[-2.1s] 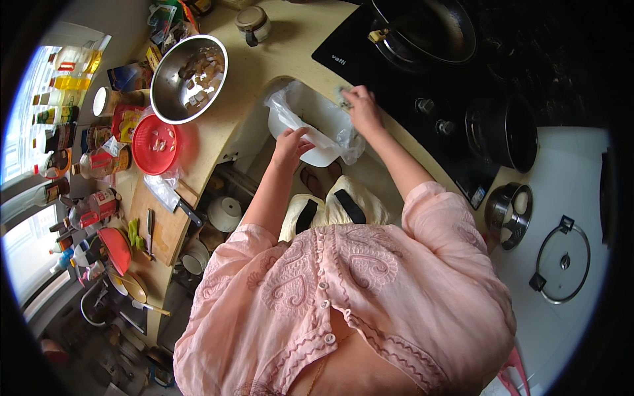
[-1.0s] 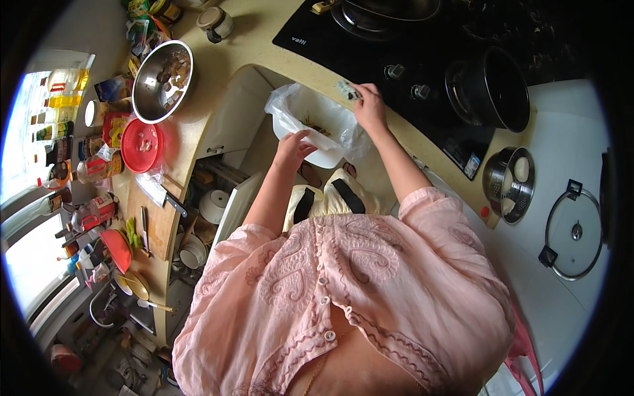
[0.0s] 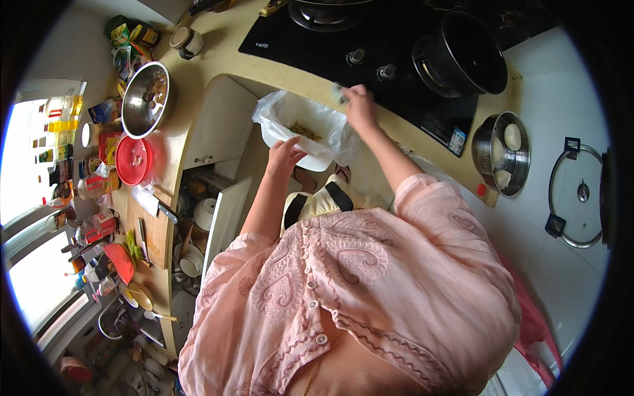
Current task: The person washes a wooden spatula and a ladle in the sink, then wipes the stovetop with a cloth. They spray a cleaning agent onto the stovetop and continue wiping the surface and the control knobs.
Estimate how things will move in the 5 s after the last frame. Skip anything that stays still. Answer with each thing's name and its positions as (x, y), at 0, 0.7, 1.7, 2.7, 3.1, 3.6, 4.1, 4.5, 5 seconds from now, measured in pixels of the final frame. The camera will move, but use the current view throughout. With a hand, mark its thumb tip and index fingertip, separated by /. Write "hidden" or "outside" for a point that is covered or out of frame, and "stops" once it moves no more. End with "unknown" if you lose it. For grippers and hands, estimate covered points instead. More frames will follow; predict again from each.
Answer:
white trash bin with plastic liner: (304, 129) (309, 131) (304, 130) (251, 115) (275, 116) (308, 130) (330, 142) (325, 145) (317, 140)
pale green cleaning cloth: (339, 94) (339, 84) (327, 89) (244, 80) (320, 85) (340, 102) (430, 147) (356, 114) (344, 114)
left hand: (297, 137)/(295, 139) (301, 136)/(300, 138) (299, 136)/(298, 137) (247, 116)/(248, 119) (265, 122)/(266, 124) (306, 136)/(304, 137) (325, 143)/(324, 144) (325, 145)/(324, 145) (317, 143)/(317, 143)
right hand: (350, 103)/(340, 92) (353, 91)/(343, 81) (335, 95)/(331, 86) (254, 82)/(248, 82) (332, 93)/(323, 80) (355, 117)/(350, 101) (432, 160)/(435, 148) (369, 124)/(364, 114) (361, 122)/(353, 109)

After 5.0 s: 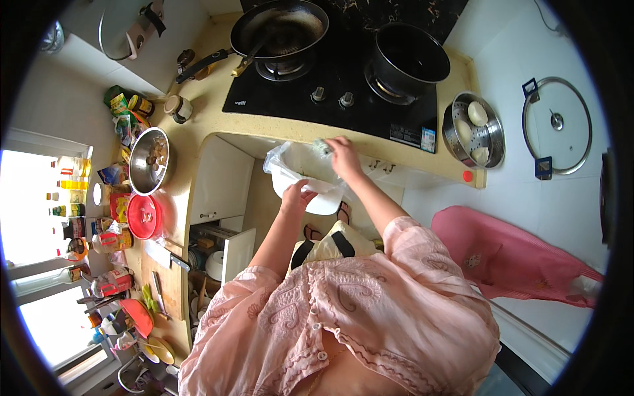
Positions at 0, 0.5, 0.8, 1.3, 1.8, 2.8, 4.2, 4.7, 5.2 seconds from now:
white trash bin with plastic liner: (305, 178) (297, 173) (290, 171) (284, 182) (292, 181) (293, 172) (298, 177) (300, 176) (290, 208)
pale green cleaning cloth: (322, 148) (316, 146) (321, 145) (308, 148) (316, 129) (301, 134) (301, 149) (311, 140) (307, 164)
left hand: (305, 180)/(306, 181) (297, 180)/(296, 183) (290, 182)/(289, 184) (285, 191)/(285, 190) (292, 193)/(292, 191) (291, 183)/(289, 184) (291, 184)/(292, 185) (293, 185)/(294, 187) (273, 221)/(275, 224)
right hand: (338, 151)/(329, 142) (333, 148)/(324, 137) (325, 146)/(319, 139) (312, 145)/(305, 147) (327, 133)/(318, 125) (310, 133)/(301, 128) (316, 145)/(307, 141) (318, 146)/(316, 136) (299, 154)/(303, 152)

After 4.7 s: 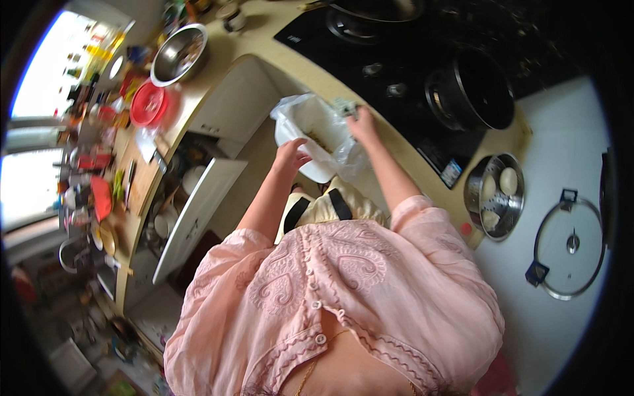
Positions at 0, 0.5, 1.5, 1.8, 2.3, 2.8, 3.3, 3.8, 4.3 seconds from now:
white trash bin with plastic liner: (315, 136) (288, 160) (214, 275) (199, 277) (188, 270) (191, 260) (182, 250) (174, 235) (172, 234)
pale green cleaning cloth: (344, 108) (327, 128) (245, 256) (222, 259) (212, 259) (213, 258) (210, 249) (213, 246) (210, 243)
white pull-out dish drawer: (198, 213) (198, 213) (198, 213) (198, 213) (198, 213) (200, 215) (192, 205) (182, 193) (181, 196)
left hand: (304, 140)/(304, 142) (266, 164)/(267, 168) (205, 273)/(202, 271) (193, 277)/(187, 270) (179, 261)/(174, 254) (181, 248)/(177, 245) (172, 238)/(169, 235) (164, 233)/(160, 230) (165, 236)/(156, 227)
right hand: (347, 117)/(351, 108) (326, 115)/(330, 115) (228, 251)/(240, 253) (207, 256)/(217, 254) (198, 252)/(208, 253) (202, 248)/(207, 247) (200, 238)/(205, 241) (204, 234)/(209, 237) (201, 229)/(206, 233)

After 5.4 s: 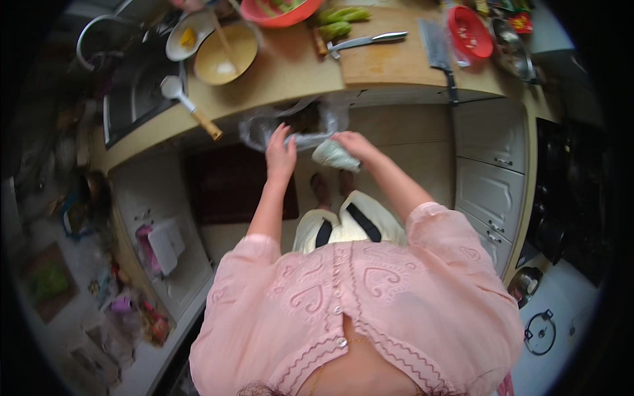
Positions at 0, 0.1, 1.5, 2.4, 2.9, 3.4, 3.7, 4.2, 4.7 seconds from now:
pale green cleaning cloth: (335, 155) (333, 157) (451, 204) (462, 209) (399, 171) (432, 175) (451, 185) (467, 199) (483, 216)
left hand: (292, 139)/(287, 128) (297, 140)/(295, 133) (430, 201)/(437, 187) (447, 204)/(447, 191) (394, 186)/(385, 170) (407, 170)/(407, 163) (423, 168)/(423, 161) (435, 176)/(434, 160) (471, 209)/(473, 199)
right hand: (335, 137)/(329, 141) (331, 136)/(326, 142) (446, 192)/(449, 186) (455, 202)/(459, 192) (400, 160)/(399, 147) (431, 171)/(434, 159) (452, 184)/(455, 175) (465, 191)/(468, 186) (471, 210)/(474, 203)

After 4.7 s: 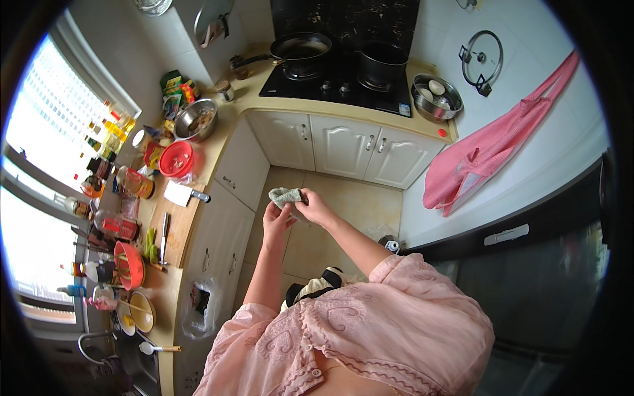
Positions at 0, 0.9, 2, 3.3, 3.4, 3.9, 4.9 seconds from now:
pale green cleaning cloth: (286, 197) (359, 124) (356, 92) (356, 92) (356, 92) (356, 92) hidden
black-handled wok with metal spatula: (300, 48) (300, 48) (300, 48) (303, 53) (303, 49) (295, 43) (192, 358)
deep black pot: (381, 60) (381, 60) (383, 61) (341, 60) (346, 61) (357, 61) (191, 217)
left hand: (288, 204)/(285, 197) (342, 130)/(341, 133) (310, 75)/(317, 83) (268, 84)/(263, 86) (280, 83)/(278, 86) (292, 82)/(289, 84) (296, 313)/(293, 322)
right hand: (295, 201)/(294, 194) (364, 133)/(365, 136) (386, 73)/(379, 83) (354, 85)/(350, 89) (358, 87)/(353, 91) (373, 84)/(369, 89) (225, 188)/(229, 192)

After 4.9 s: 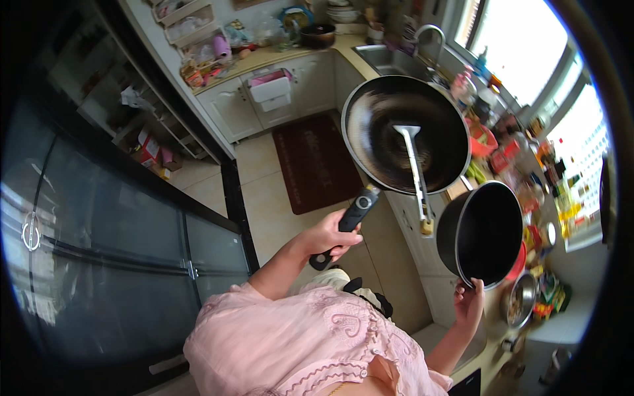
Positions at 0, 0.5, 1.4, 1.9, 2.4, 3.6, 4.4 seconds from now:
black-handled wok with metal spatula: (406, 135) (277, 100) (260, 47) (260, 45) (257, 44) (278, 33) (278, 33)
deep black pot: (481, 235) (373, 122) (334, 61) (321, 51) (314, 48) (360, 36) (355, 36)
left hand: (361, 240)/(357, 230) (279, 183)/(274, 181) (268, 86)/(265, 88) (265, 76)/(262, 78) (263, 75)/(261, 76) (261, 53)/(257, 54) (347, 31)/(348, 33)
right hand: (473, 279)/(468, 279) (393, 154)/(387, 157) (349, 75)/(346, 78) (336, 63)/(333, 66) (329, 59)/(326, 62) (364, 47)/(361, 50) (358, 42)/(353, 50)

